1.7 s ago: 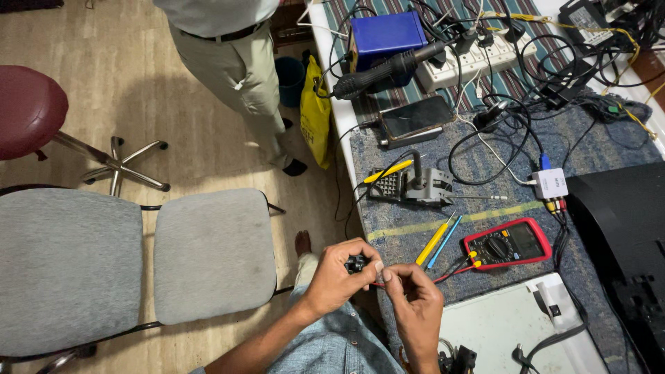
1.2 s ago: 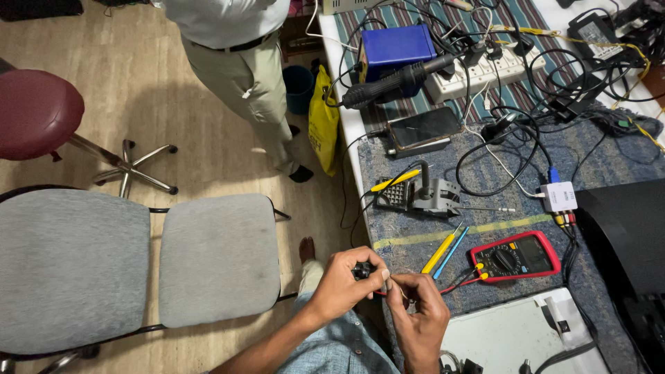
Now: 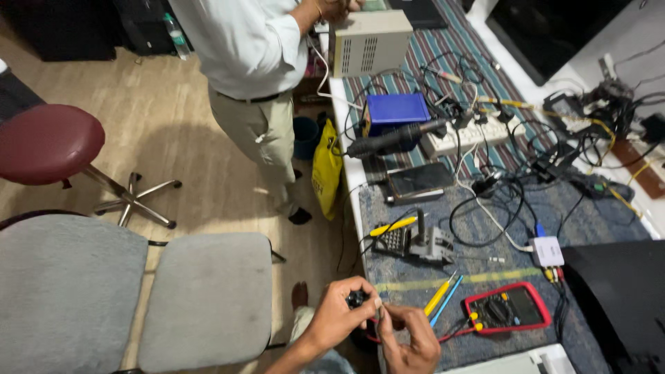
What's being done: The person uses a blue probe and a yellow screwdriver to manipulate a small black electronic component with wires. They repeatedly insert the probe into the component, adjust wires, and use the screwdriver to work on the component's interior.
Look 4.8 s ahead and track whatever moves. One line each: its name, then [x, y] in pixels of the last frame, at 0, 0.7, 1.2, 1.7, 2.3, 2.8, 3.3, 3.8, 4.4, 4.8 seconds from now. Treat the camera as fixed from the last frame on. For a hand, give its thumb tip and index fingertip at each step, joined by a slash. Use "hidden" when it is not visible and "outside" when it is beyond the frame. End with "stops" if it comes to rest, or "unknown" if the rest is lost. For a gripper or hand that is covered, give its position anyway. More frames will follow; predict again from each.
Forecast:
small black speaker module: [356, 300] [359, 301] [364, 315] [362, 314] [361, 314] [347, 306] [341, 280] [350, 311] stops
left hand: [379, 299]/[377, 303] [381, 301]/[381, 303] [386, 304]/[386, 310] [383, 300]/[383, 306] [381, 299]/[381, 305] [364, 277]/[367, 277] [332, 248]/[352, 243] [343, 279]/[359, 275] [342, 281]/[359, 278] [344, 284]/[360, 280]

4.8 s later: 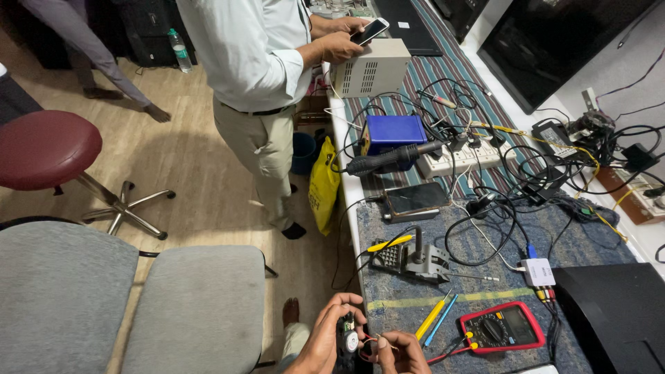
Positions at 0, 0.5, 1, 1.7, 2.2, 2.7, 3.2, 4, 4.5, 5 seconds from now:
small coil of solder wire: [373, 348] [372, 348] [377, 340] [361, 324] [360, 324] [361, 327] [361, 327] [363, 332] [364, 333] [366, 341]
left hand: [343, 304]/[359, 301] [345, 306]/[359, 302] [348, 299]/[366, 293] [321, 287]/[362, 295] [325, 288]/[364, 299] [327, 289]/[365, 302] [328, 291]/[366, 304] [331, 294]/[366, 308] [334, 296]/[367, 313] [337, 310]/[372, 308]
right hand: [383, 338]/[386, 337] [381, 341]/[382, 339] [384, 337]/[386, 335] [358, 325]/[362, 317] [356, 324]/[361, 317] [357, 326]/[361, 318] [356, 326]/[360, 320] [355, 330]/[358, 324] [357, 330]/[362, 325] [358, 339]/[362, 332]

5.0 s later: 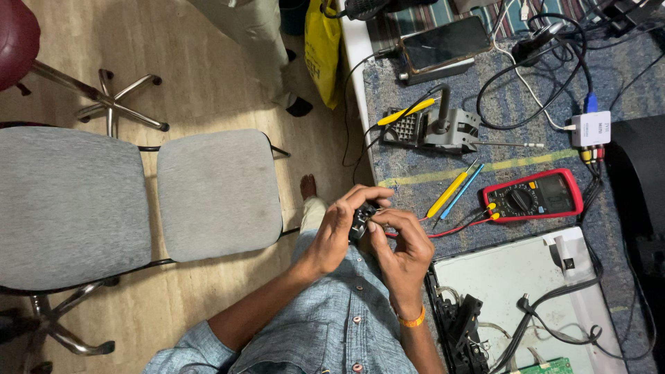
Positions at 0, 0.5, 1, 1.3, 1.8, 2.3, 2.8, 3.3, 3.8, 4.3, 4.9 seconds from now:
small black speaker module: [362, 221] [363, 223] [344, 213] [351, 219] [352, 217] [356, 219] [359, 215] [374, 228] [353, 217] [369, 232] [342, 222]
small coil of solder wire: [381, 226] [379, 229] [375, 223] [385, 224] [384, 227] [386, 228] [386, 225] [431, 221] [467, 219] [455, 215] hidden
left hand: [339, 205]/[387, 194] [340, 243]/[385, 195] [364, 204]/[368, 207] [373, 216]/[371, 214] [374, 215]/[370, 212] [377, 217]/[374, 214] [381, 215]/[379, 216] [374, 207]/[388, 202] [366, 185]/[372, 197] [375, 198]/[381, 206] [336, 184]/[351, 192]
right hand: [372, 225]/[376, 218] [374, 232]/[378, 225] [379, 227]/[384, 222] [379, 226]/[382, 219] [383, 228]/[383, 230] [382, 229]/[390, 228] [387, 228]/[395, 224] [425, 211]/[429, 205] [430, 230]/[442, 216] [439, 236]/[446, 221] [443, 162]/[463, 154]

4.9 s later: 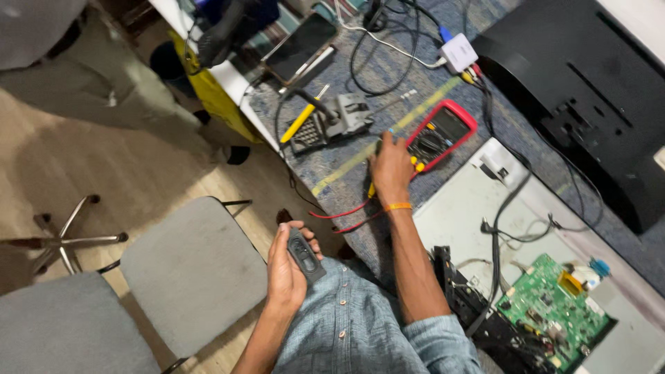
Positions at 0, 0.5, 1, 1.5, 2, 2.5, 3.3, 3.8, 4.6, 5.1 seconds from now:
small black speaker module: [304, 257] [309, 253] [302, 243] [287, 229] [263, 228] [266, 229] [272, 233] [273, 235] [281, 269] [288, 264]
yellow-handled probe tool with red lead: [372, 185] [372, 185] [365, 184] [326, 235] [303, 247] [302, 249] [299, 248] [299, 249] hidden hidden
left hand: [282, 227]/[300, 225] [290, 223]/[306, 223] [277, 218]/[300, 212] [260, 214]/[278, 196] [234, 220]/[249, 198] [241, 223]/[254, 200] [251, 229]/[234, 196] [252, 235]/[225, 197] [261, 264]/[240, 227] [275, 255]/[262, 222]
right hand: [371, 153]/[383, 137] [369, 155]/[382, 144] [364, 168]/[374, 165] [318, 237]/[320, 222] [295, 253]/[294, 236] [294, 256]/[293, 238] [298, 256]/[295, 245] [293, 256]/[296, 247] [299, 272]/[305, 255] [308, 263]/[305, 257]

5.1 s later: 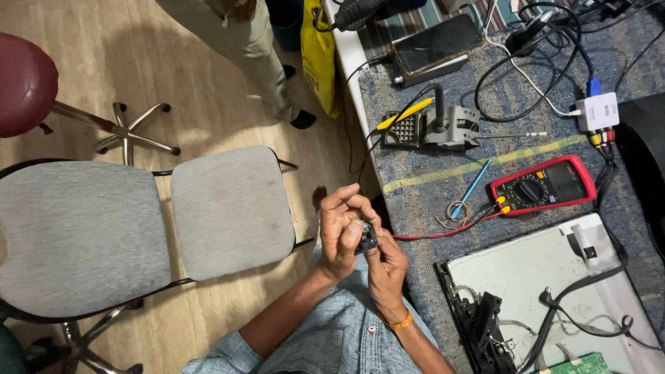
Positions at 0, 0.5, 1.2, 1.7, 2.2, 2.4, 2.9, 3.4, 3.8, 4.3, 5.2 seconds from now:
small black speaker module: [365, 238] [360, 232] [352, 219] [346, 211] [351, 214] [352, 215] [352, 213] [343, 205] [334, 192] [338, 197] [347, 206]
yellow-handled probe tool with red lead: hidden [369, 241] [363, 239] [358, 233] [360, 231] [361, 237] [360, 228] [358, 238] [357, 251] [364, 238] [362, 234]
left hand: [356, 224]/[354, 188] [350, 217]/[350, 182] [336, 190]/[346, 172] [326, 183]/[333, 164] [333, 185]/[337, 164] [335, 185]/[338, 163] [336, 184]/[339, 162] [328, 173]/[336, 159] [306, 157]/[329, 152] [318, 164]/[338, 165] [338, 172]/[350, 166]
right hand: [362, 244]/[361, 237] [364, 243]/[368, 238] [352, 242]/[366, 227] [356, 242]/[359, 232] [358, 240]/[360, 236] [366, 238]/[361, 237] [360, 234]/[362, 234] [358, 233]/[353, 227] [358, 250]/[353, 244] [363, 247]/[367, 232] [363, 243]/[363, 230]

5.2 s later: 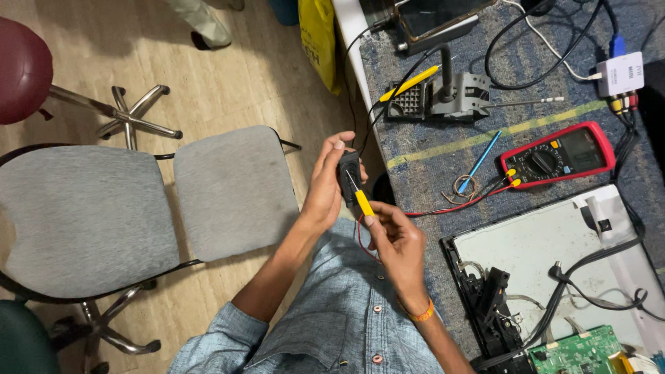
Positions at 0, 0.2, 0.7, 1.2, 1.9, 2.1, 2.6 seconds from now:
small black speaker module: [350, 180] [352, 180] [357, 185] [361, 188] [363, 190] [363, 190] [355, 188]
left hand: [339, 144]/[352, 136] [344, 146]/[349, 129] [343, 152]/[355, 134] [350, 173]/[360, 144] [353, 179]/[356, 134] [354, 179]/[355, 133] [342, 168]/[342, 131]
right hand: [368, 218]/[369, 204] [369, 217]/[370, 205] [366, 217]/[368, 207] [364, 219]/[369, 209] [369, 213]/[364, 216] [368, 214]/[365, 215] [363, 216]/[359, 217]

